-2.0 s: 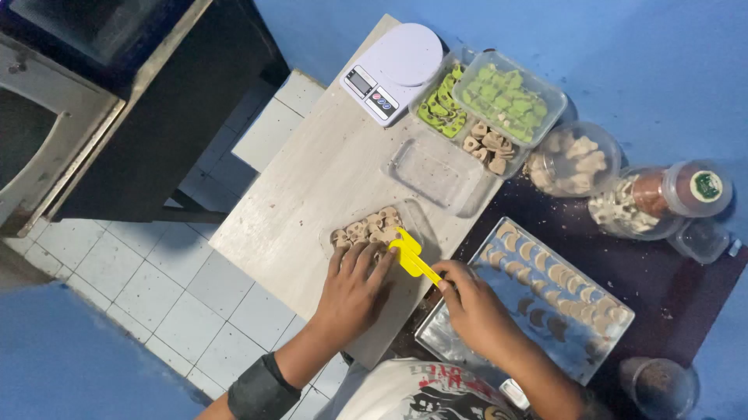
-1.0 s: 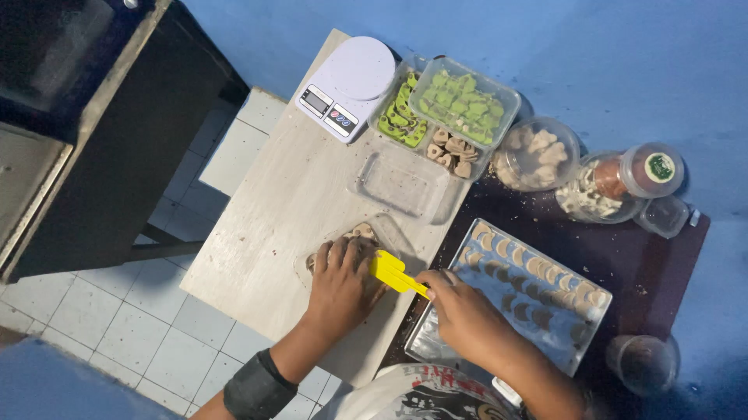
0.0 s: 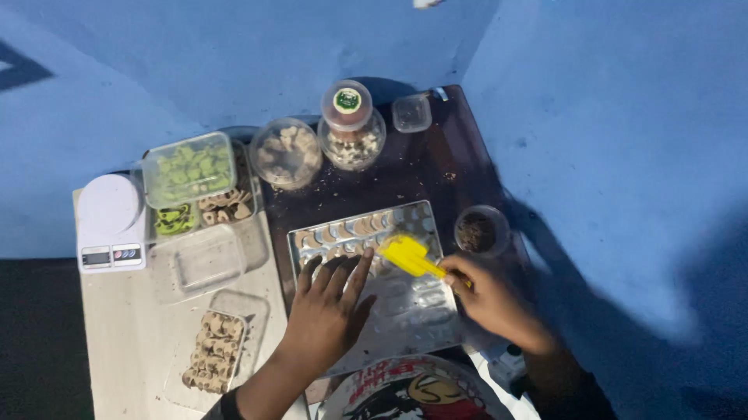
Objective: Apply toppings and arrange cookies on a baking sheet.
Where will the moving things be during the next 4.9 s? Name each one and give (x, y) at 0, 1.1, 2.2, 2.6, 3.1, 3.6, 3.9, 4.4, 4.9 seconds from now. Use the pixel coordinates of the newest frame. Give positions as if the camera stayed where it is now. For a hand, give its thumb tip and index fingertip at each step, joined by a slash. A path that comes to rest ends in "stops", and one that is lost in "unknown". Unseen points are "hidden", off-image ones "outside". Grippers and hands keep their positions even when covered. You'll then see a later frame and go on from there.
yellow plastic spatula: (418, 260) (504, 243) (504, 259) stops
left hand: (370, 301)/(367, 250) (465, 265)/(475, 219) (474, 269)/(497, 214) (474, 272)/(495, 211) (474, 273)/(499, 219) (473, 272)/(497, 226) (476, 271)/(496, 227) (477, 270)/(496, 231) (479, 269)/(502, 225)
right hand: (442, 288)/(438, 276) (523, 254)/(521, 244) (489, 247)/(494, 240) (487, 248)/(485, 241) (486, 248)/(490, 243) (489, 244)/(487, 236) (487, 246)/(487, 241) (492, 242)/(487, 236) (489, 246)/(499, 240)

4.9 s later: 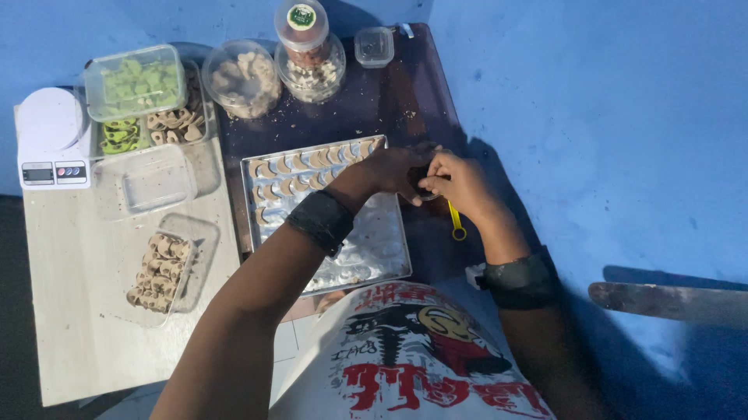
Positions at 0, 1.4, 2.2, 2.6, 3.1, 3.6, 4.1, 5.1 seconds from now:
left hand: (414, 208)/(440, 163) (342, 279)/(347, 242) (301, 267)/(302, 256) (298, 260)/(302, 250) (307, 225)/(305, 211) (302, 227)/(302, 227) (299, 232)/(297, 222) (371, 212)/(368, 188)
right hand: (423, 184)/(433, 178) (340, 198)/(341, 195) (291, 213)/(287, 211) (293, 222)/(288, 218) (287, 224)/(284, 217) (291, 228)/(285, 218) (296, 226)/(291, 218) (404, 190)/(407, 182)

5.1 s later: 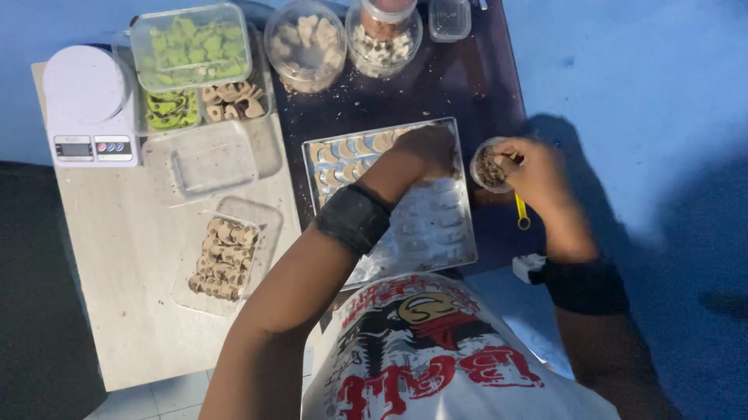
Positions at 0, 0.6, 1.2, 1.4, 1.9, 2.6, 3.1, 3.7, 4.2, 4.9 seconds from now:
left hand: (450, 178)/(443, 153) (461, 142)/(460, 137) (458, 137)/(459, 139) (470, 135)/(480, 132) (467, 138)/(477, 135) (467, 136)/(476, 133) (499, 114)/(496, 107) (435, 175)/(427, 159) (376, 253)/(360, 237) (368, 255)/(365, 247)
right hand: (495, 156)/(497, 148) (488, 176)/(489, 168) (493, 167)/(491, 162) (491, 163)/(493, 163) (487, 167)/(491, 162) (490, 167)/(490, 161) (495, 168)/(492, 159) (489, 172)/(482, 165) (397, 216)/(393, 210) (396, 208)/(379, 201)

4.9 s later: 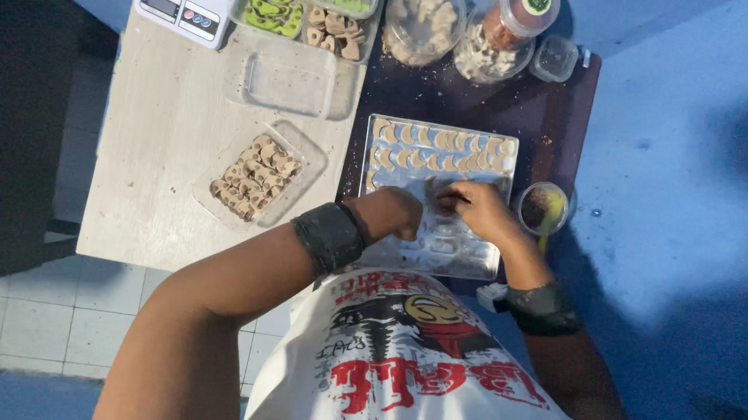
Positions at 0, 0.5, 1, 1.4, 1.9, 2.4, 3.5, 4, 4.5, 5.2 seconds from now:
left hand: (405, 235)/(403, 228) (403, 233)/(404, 227) (408, 227)/(411, 221) (408, 225)/(408, 218) (408, 222)/(412, 218) (417, 222)/(422, 213) (418, 220)/(428, 213) (425, 217)/(436, 216) (410, 224)/(424, 216) (572, 221)/(569, 216)
right hand: (453, 204)/(440, 192) (452, 215)/(444, 207) (464, 211)/(456, 203) (453, 216)/(447, 209) (455, 209)/(455, 203) (457, 199)/(448, 185) (442, 192)/(440, 182) (439, 201)/(437, 191) (450, 207)/(441, 188) (604, 234)/(617, 222)

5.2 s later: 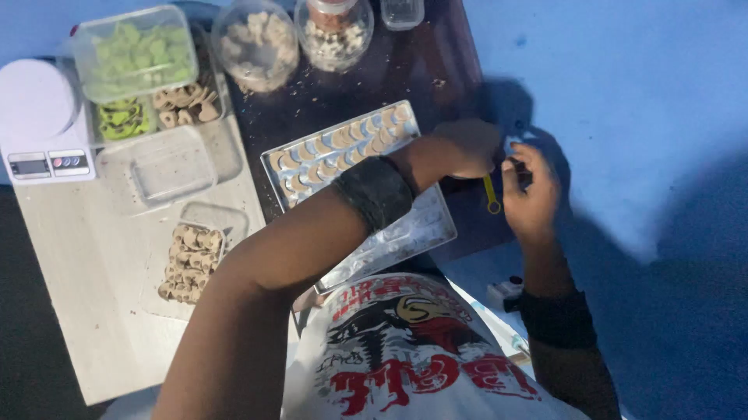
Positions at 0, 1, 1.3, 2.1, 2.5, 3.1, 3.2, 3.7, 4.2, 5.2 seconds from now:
yellow plastic spatula: (487, 184) (490, 149) (505, 128) (391, 185) (382, 184) (375, 181) (371, 186) (297, 214) (152, 289) (149, 297)
left hand: (479, 163)/(478, 158) (462, 112)/(461, 104) (476, 86)/(465, 84) (342, 215)/(341, 197) (343, 225)/(338, 190) (353, 224)/(343, 187) (355, 230)/(344, 194) (288, 262)/(281, 244) (132, 271)/(113, 271) (161, 263)/(152, 256)
right hand: (511, 161)/(517, 144) (487, 180)/(496, 166) (501, 162)/(510, 149) (409, 178)/(403, 174) (406, 182)/(403, 180) (397, 183)/(392, 180) (395, 183)/(390, 181) (343, 204)/(341, 199) (203, 269)/(216, 268) (197, 273)/(211, 279)

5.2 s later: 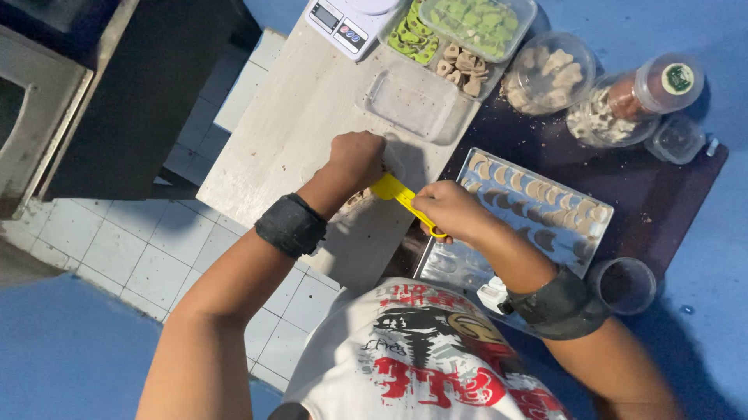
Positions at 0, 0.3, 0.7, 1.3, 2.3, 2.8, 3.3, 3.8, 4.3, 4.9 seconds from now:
yellow plastic spatula: (404, 197) (482, 205) (728, 273) (723, 341) outside stops
left hand: (378, 170)/(375, 160) (429, 172)/(413, 163) (643, 224)/(645, 221) (671, 277)/(665, 267) (637, 238)/(638, 233) (640, 236)/(652, 238) (630, 231)/(633, 228) (633, 235)/(639, 235) (642, 241)/(645, 238) (643, 237)/(650, 238)
right hand: (415, 202)/(413, 213) (483, 224)/(476, 232) (644, 292)/(637, 283) (648, 344)/(645, 330) (637, 270)/(645, 260) (633, 271)/(628, 267) (647, 269)/(652, 268) (657, 269)/(652, 265) (653, 271)/(651, 262) (649, 265)/(646, 269)

